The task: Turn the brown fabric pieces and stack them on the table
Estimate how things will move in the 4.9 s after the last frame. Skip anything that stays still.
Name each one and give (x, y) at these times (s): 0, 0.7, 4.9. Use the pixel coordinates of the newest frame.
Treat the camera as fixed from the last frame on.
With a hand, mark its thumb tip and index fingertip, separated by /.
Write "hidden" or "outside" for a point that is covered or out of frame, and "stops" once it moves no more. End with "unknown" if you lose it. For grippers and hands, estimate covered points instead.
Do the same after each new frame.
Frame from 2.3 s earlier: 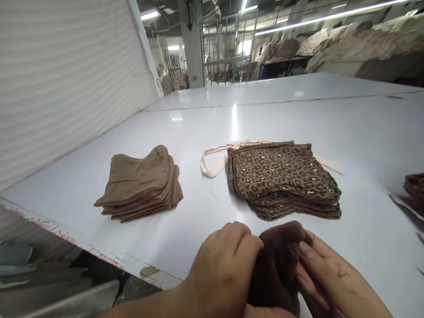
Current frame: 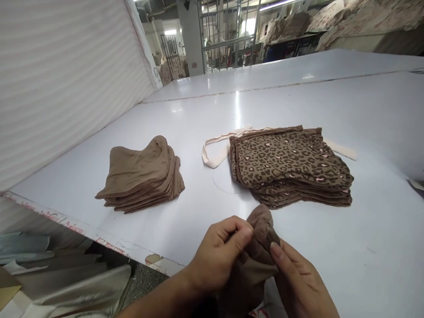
brown fabric piece: (253, 261) (270, 271) (273, 257)
left hand: (256, 229)/(256, 244) (264, 253)/(258, 246) (219, 204)/(228, 205)
right hand: (265, 245)/(251, 233) (287, 240)/(274, 235) unknown

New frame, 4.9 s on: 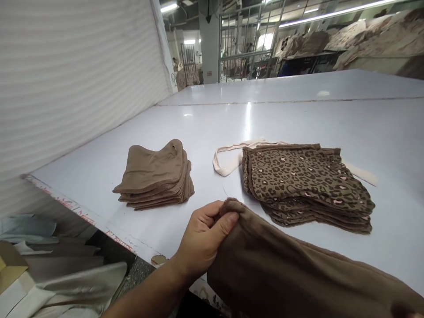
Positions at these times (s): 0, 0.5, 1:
brown fabric piece: (298, 274) (304, 274) (271, 249)
left hand: (240, 214)/(249, 216) (277, 268)/(272, 270) (275, 261)/(269, 276)

